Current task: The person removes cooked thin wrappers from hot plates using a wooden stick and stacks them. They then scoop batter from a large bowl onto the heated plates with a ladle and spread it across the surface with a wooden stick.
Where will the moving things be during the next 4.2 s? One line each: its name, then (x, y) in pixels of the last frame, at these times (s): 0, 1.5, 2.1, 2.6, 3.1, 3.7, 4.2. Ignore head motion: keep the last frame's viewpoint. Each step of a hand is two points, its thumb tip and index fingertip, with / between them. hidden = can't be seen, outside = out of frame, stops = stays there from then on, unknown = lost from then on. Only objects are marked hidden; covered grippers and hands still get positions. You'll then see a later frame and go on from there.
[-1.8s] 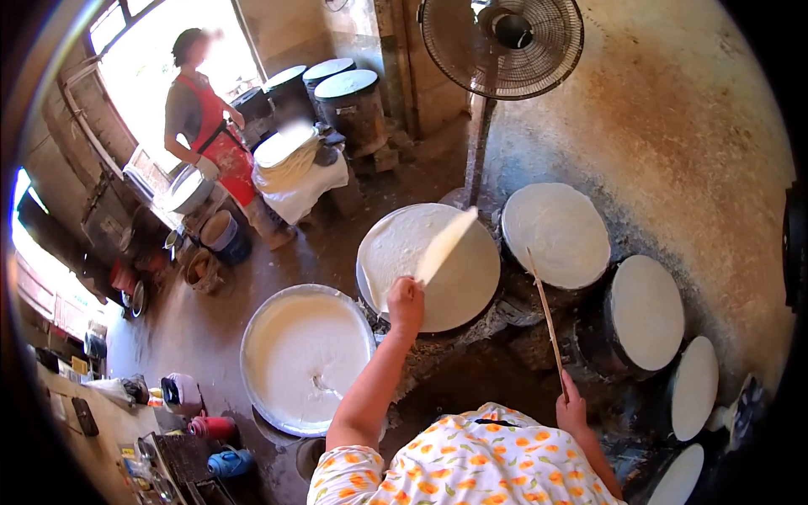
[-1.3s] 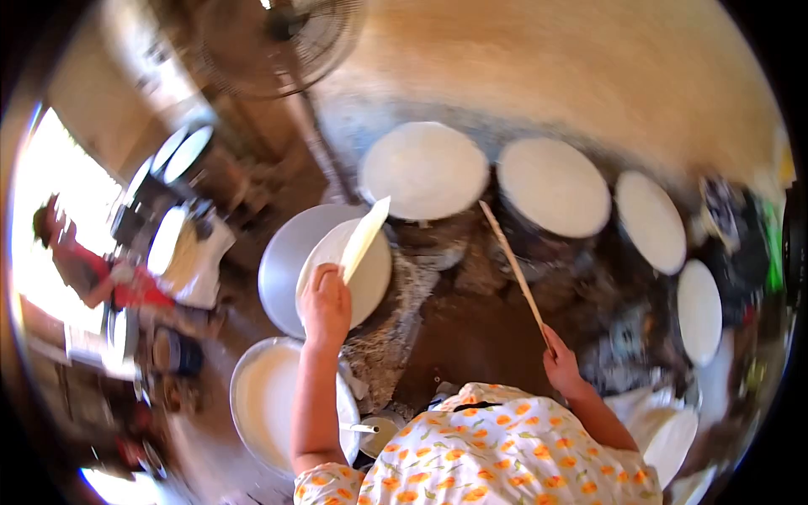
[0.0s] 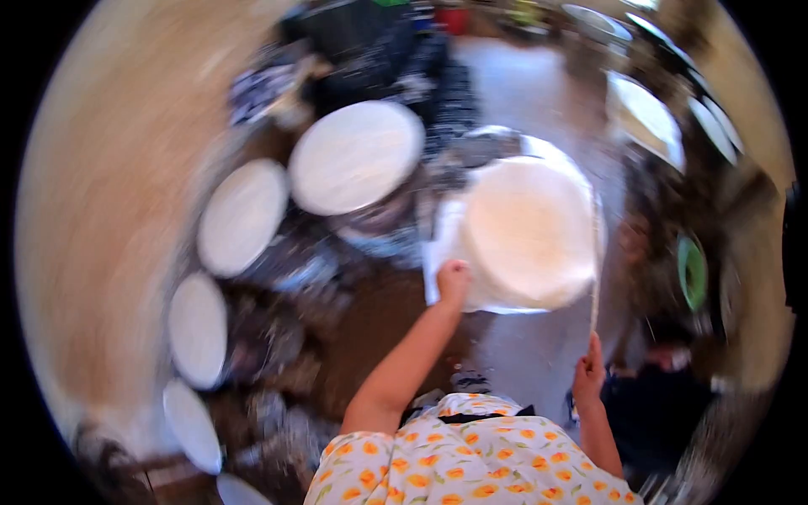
long flat wooden stick: (596, 278) (265, 377) (247, 353) (261, 361) (263, 368) (266, 461) (276, 491)
thin round white wrapper: (528, 231) (403, 301) hidden hidden hidden hidden hidden
round hot plate topped with a wrapper: (198, 328) (198, 328) (182, 321) (190, 334) (193, 344) stops
left hand: (462, 268)/(465, 269) (364, 497)/(362, 495) (378, 487)/(376, 485) (381, 487)/(379, 485) outside outside outside
right hand: (582, 361)/(594, 335) (312, 384)/(314, 387) (294, 368)/(294, 371) (303, 370)/(305, 374) (315, 368)/(317, 374) (297, 447)/(298, 450) (291, 474)/(294, 476)

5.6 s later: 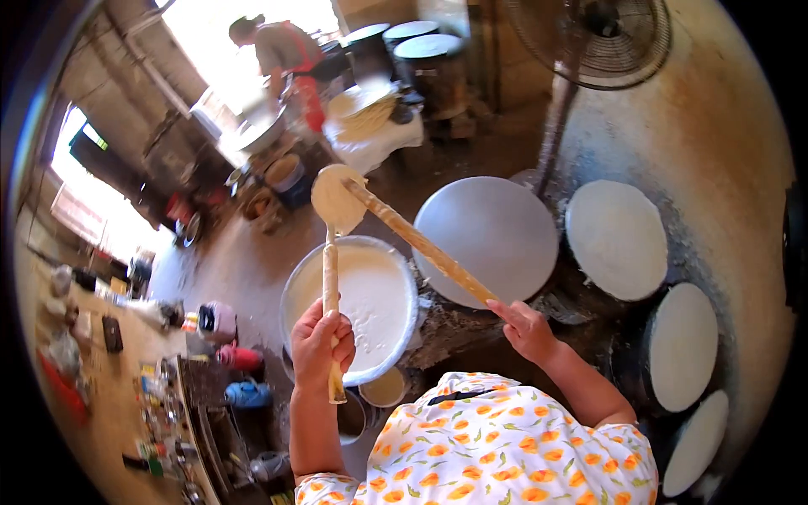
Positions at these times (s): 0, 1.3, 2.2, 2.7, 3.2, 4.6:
long flat wooden stick: (427, 247) (547, 275) (476, 246) (469, 254) (495, 251) (499, 262)
metal ladle with wooden handle: (331, 278) (455, 169) (422, 220) (385, 210) (382, 228) (393, 269)
left hand: (337, 313)/(344, 303) (447, 213)/(448, 189) (417, 253)/(421, 236) (376, 251)/(391, 239) (376, 268)/(386, 260) (397, 308)/(402, 296)
right hand: (511, 324)/(494, 303) (551, 350)/(554, 322) (504, 302)/(496, 276) (512, 306)/(499, 280) (535, 298)/(522, 275) (565, 280)/(543, 268)

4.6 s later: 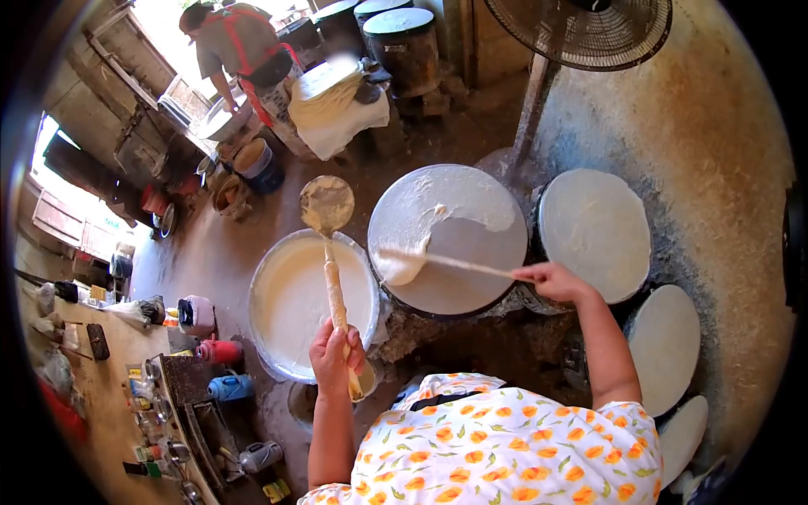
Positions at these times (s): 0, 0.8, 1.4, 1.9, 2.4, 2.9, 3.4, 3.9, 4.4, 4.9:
long flat wooden stick: (460, 264) (484, 314) (410, 312) (501, 314) (510, 290) (497, 232) (526, 248) (480, 266) (460, 289) (447, 322)
metal ladle with wooden handle: (333, 284) (331, 307) (297, 317) (312, 314) (338, 303) (331, 310) (327, 315) (354, 311) (375, 291) (381, 334)
left hand: (339, 327)/(345, 312) (332, 349)/(340, 332) (294, 353)/(304, 351) (306, 348)/(314, 347) (331, 339)/(340, 337) (329, 353)/(337, 338) (325, 356)/(334, 340) (344, 347)/(354, 344) (369, 318)/(372, 325) (367, 349)/(378, 352)
right hand: (533, 285)/(508, 271) (538, 360)/(523, 341) (444, 384)/(432, 364) (497, 393)/(495, 369) (515, 364)/(508, 344) (524, 290)/(516, 271) (530, 320)/(527, 291) (498, 339)/(489, 310) (500, 335)/(486, 311) (470, 381)/(463, 352)

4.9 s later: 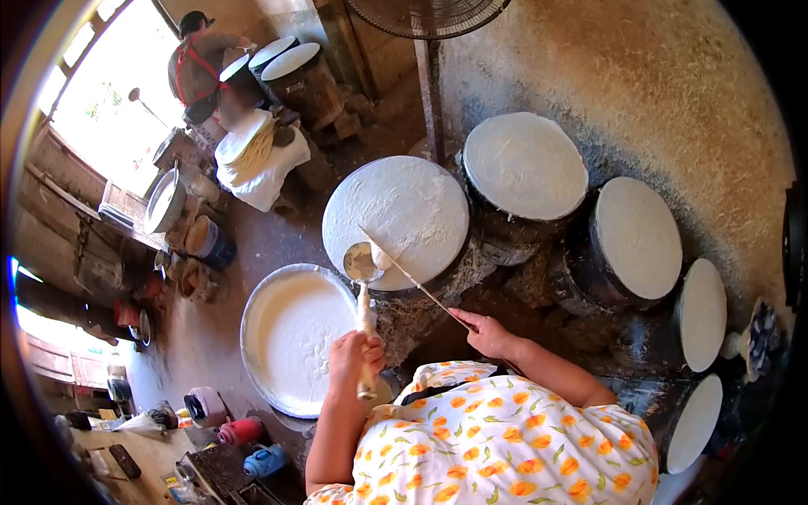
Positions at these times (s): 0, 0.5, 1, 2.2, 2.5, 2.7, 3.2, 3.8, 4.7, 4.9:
long flat wooden stick: (423, 289) (448, 264) (407, 354) (603, 270) (612, 275) (619, 292) (628, 295) (647, 356) outside outside
metal ladle with wooden handle: (365, 316) (302, 345) (269, 376) hidden hidden hidden hidden hidden hidden hidden
thin round white wrapper: (525, 165) (525, 165) (525, 165) (525, 165) (530, 169) (525, 174) (537, 163) (688, 289) outside outside
left hand: (359, 335)/(370, 334) (290, 398)/(311, 377) (271, 394)/(279, 383) (478, 163)/(475, 158) (510, 126)/(512, 116) (531, 125)/(535, 110) (540, 113)/(538, 109) (669, 211)/(665, 206) outside outside
right hand: (469, 334)/(450, 310) (464, 309)/(451, 283) (470, 379)/(444, 367) (608, 352)/(612, 326) (601, 352)/(613, 330) (594, 367)/(608, 348) (602, 368)/(614, 349) (614, 421)/(632, 404) outside outside

